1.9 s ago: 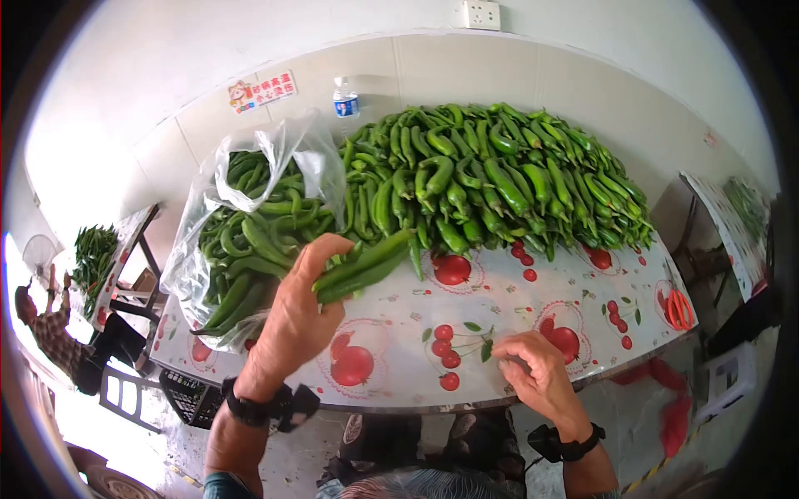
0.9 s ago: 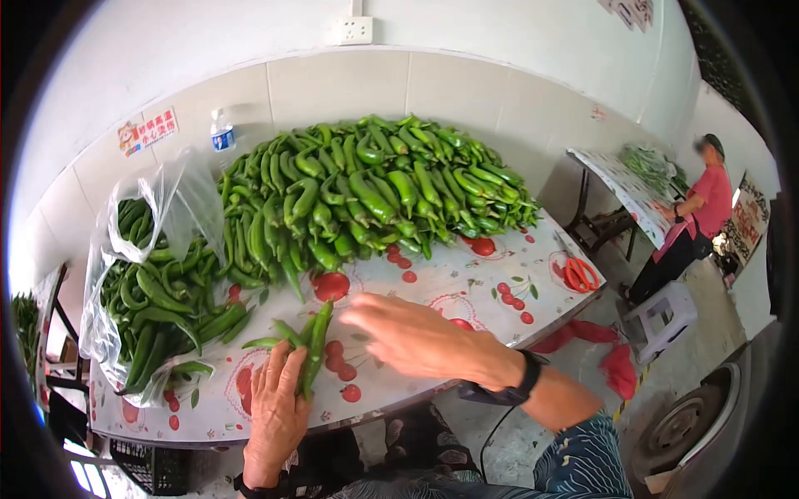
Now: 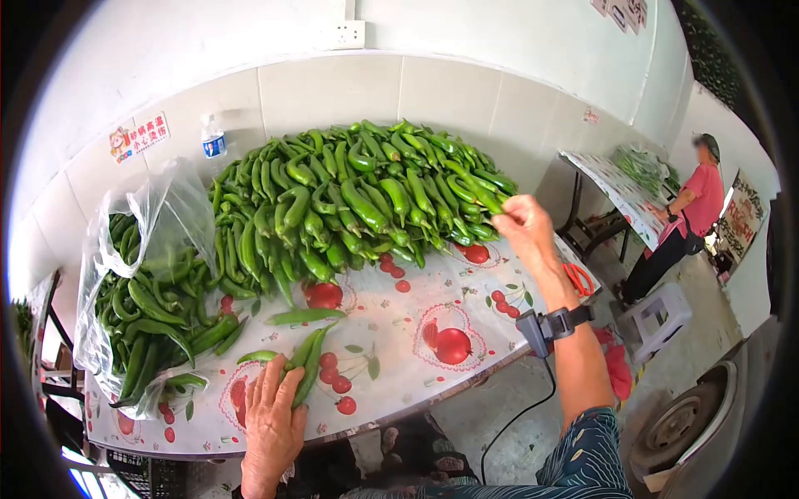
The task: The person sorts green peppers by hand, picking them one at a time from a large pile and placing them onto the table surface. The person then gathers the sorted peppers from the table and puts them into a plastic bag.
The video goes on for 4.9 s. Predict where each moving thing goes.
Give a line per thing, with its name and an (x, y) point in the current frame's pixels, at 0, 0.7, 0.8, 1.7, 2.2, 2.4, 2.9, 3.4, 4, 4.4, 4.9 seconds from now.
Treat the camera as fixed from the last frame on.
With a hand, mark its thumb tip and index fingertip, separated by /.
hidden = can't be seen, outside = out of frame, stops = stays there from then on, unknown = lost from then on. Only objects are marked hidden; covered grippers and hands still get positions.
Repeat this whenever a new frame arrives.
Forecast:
green pepper: (488, 200) (470, 178) (468, 177) (468, 181) (468, 181) (468, 181) (468, 181) hidden hidden hidden hidden
slim green pepper: (306, 317) (306, 317) (306, 317) (283, 321) (420, 317) (426, 314) (410, 305) (458, 172) (459, 177) hidden hidden
right hand: (495, 219)/(501, 210) (487, 192)/(483, 185) (483, 190)/(480, 182) (306, 315)/(303, 314) (424, 310)/(418, 304) (424, 314)/(425, 307) (428, 319)/(431, 304) (467, 186)/(475, 176) (471, 181)/(475, 175) (318, 320)/(313, 316) (342, 332)/(344, 320)

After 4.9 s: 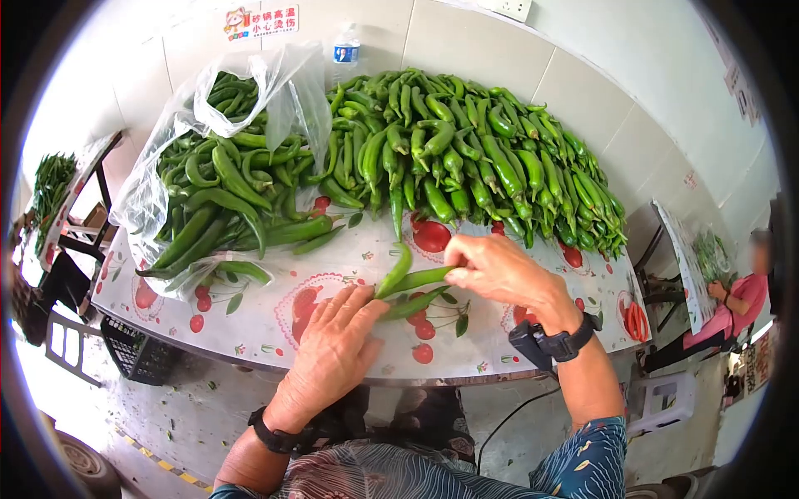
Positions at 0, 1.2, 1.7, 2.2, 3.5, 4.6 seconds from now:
green pepper: (419, 279) (572, 180) (568, 175) hidden hidden hidden
small curved green pepper: (398, 268) (398, 268) (398, 268) (502, 248) hidden hidden
long slim green pepper: (411, 306) (411, 306) (411, 306) (411, 306) (371, 271) (580, 175)
left hand: (369, 344)/(379, 305) (375, 349)/(387, 309) (376, 349)/(386, 310) (374, 351)/(388, 311) (363, 323)/(355, 308) (360, 337)/(364, 330)
right hand: (452, 278)/(457, 266) (580, 193)/(585, 187) (580, 187)/(579, 182) (492, 259)/(485, 251) (424, 332)/(420, 318) (588, 184)/(590, 185)

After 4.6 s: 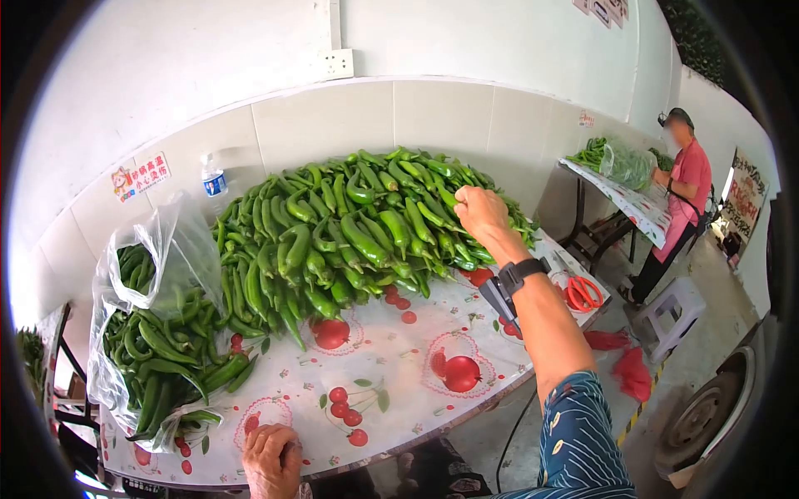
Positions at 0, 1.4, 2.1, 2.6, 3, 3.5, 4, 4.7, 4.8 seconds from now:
wavy green pepper: hidden hidden hidden hidden hidden (275, 382) (283, 334) (402, 208) (400, 209)
thin pointed green pepper: (240, 375) (240, 375) (244, 373) (301, 379) (290, 411) (285, 436) stops
thick green pepper: (226, 372) (226, 372) (236, 363) (290, 364) (289, 389) (282, 425) stops
left hand: (294, 443)/(293, 437) (202, 395)/(195, 363) (223, 380)/(231, 350) (277, 382)/(281, 353) (260, 392)/(273, 371) (276, 446)/(266, 415) (277, 450)/(266, 420) stops
right hand: (458, 205)/(462, 205) (441, 364)/(437, 360) (443, 360)/(441, 358) (443, 361)/(439, 359) (442, 365)/(439, 360) (325, 386)/(309, 377) (329, 340)/(315, 329) (408, 209)/(418, 210) (409, 210)/(420, 212)

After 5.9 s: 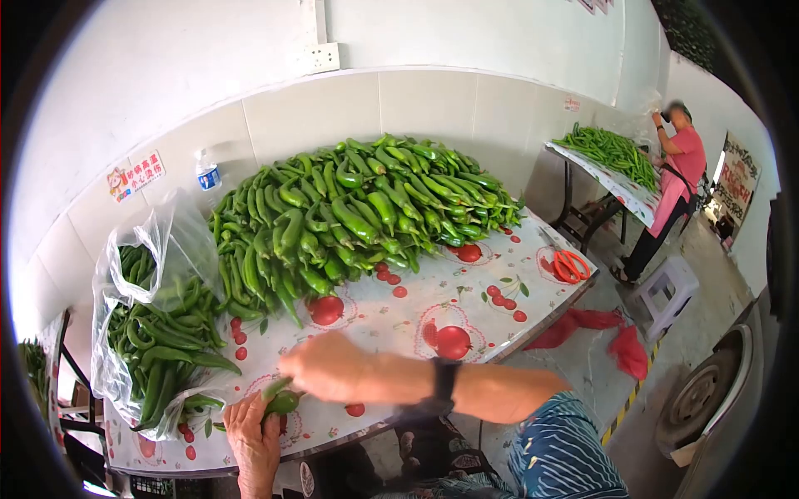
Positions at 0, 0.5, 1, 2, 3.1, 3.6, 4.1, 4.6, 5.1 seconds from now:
thin pointed green pepper: (276, 387) (434, 177) hidden hidden hidden hidden hidden hidden hidden
thick green pepper: (283, 403) (283, 403) (294, 407) (378, 184) (359, 193) (361, 194) stops
left hand: (278, 421)/(268, 397) (280, 422)/(269, 394) (290, 423)/(281, 397) (296, 420)/(291, 399) unknown
right hand: (302, 377)/(296, 368) (443, 186)/(445, 178) (349, 271)/(348, 264) (391, 196)/(394, 177) (371, 214)/(361, 202) (375, 206)/(365, 193) (366, 216)/(365, 192) (376, 330)/(365, 312) (381, 387)/(372, 371)

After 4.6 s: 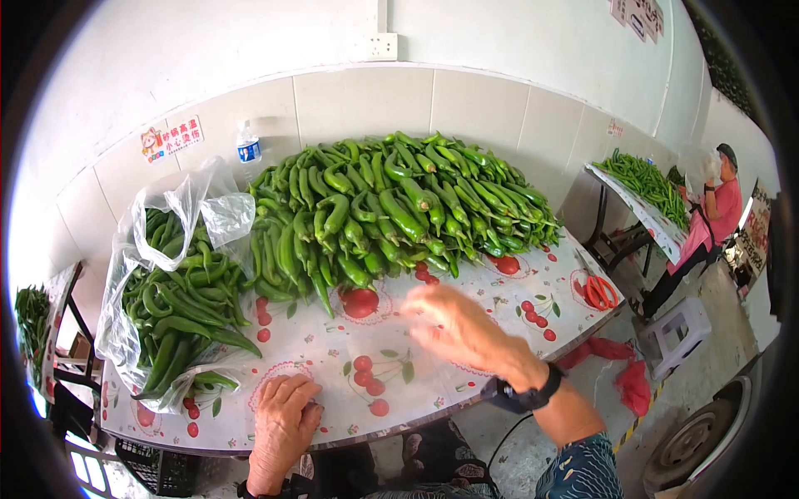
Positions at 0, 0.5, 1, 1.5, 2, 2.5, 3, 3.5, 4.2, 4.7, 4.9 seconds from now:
long curved green pepper: hidden hidden hidden hidden hidden hidden hidden (246, 273) (353, 355) (358, 355) (362, 350)
long green pepper: hidden hidden hidden hidden hidden hidden hidden (209, 275) (295, 328) (324, 329) (324, 329)
light green pepper: hidden hidden hidden hidden hidden hidden hidden hidden (283, 352) (291, 358) (303, 363)
left hand: (316, 414)/(316, 391) (317, 413)/(317, 392) (317, 416)/(319, 392) (278, 391)/(277, 359) (222, 291)/(210, 262) (222, 279)/(214, 248) (225, 280)/(226, 262) (232, 335)/(247, 317) (312, 420)/(323, 407) (327, 405)/(354, 382) (336, 411)/(357, 390)
right hand: (416, 332)/(408, 312) (410, 389)/(404, 373) (411, 388)/(407, 372) (415, 390)/(407, 372) (415, 387)/(410, 372) (417, 384)/(413, 371) (420, 380)/(415, 369) (422, 379)/(417, 369) (420, 383)/(414, 370) (415, 384)/(407, 362) (392, 388)/(381, 366)

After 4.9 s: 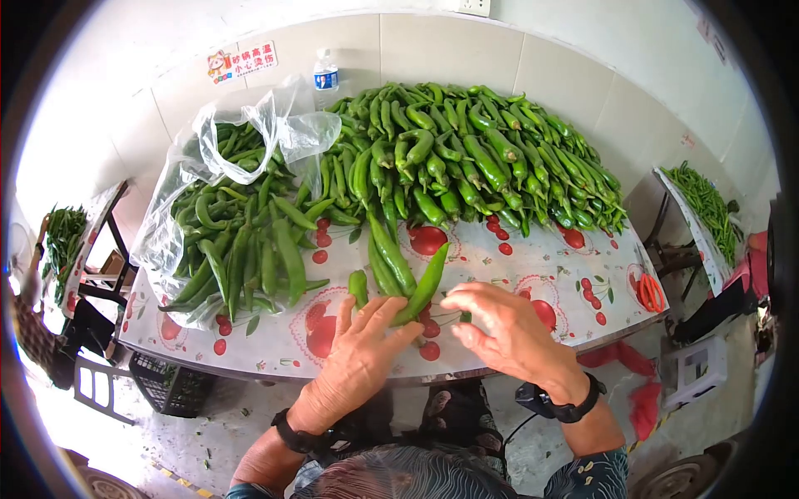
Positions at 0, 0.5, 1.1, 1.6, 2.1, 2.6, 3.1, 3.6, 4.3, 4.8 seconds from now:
long curved green pepper: (426, 287) (443, 260) (516, 156) (550, 126) (538, 157) hidden hidden hidden hidden hidden
long green pepper: (392, 257) (392, 257) (392, 257) (392, 257) (392, 257) (388, 246) (394, 249) (423, 255) (491, 146) (489, 143)
left hand: (385, 347)/(414, 327) (393, 360)/(414, 332) stops
right hand: (456, 330)/(450, 303) (441, 308)/(431, 281) (534, 180)/(543, 171) (565, 139)/(571, 138) (546, 144)/(544, 139) (405, 309)/(406, 282) (418, 300)/(409, 282) (458, 275)/(458, 257) (500, 145)/(507, 151) (477, 198)/(486, 196)

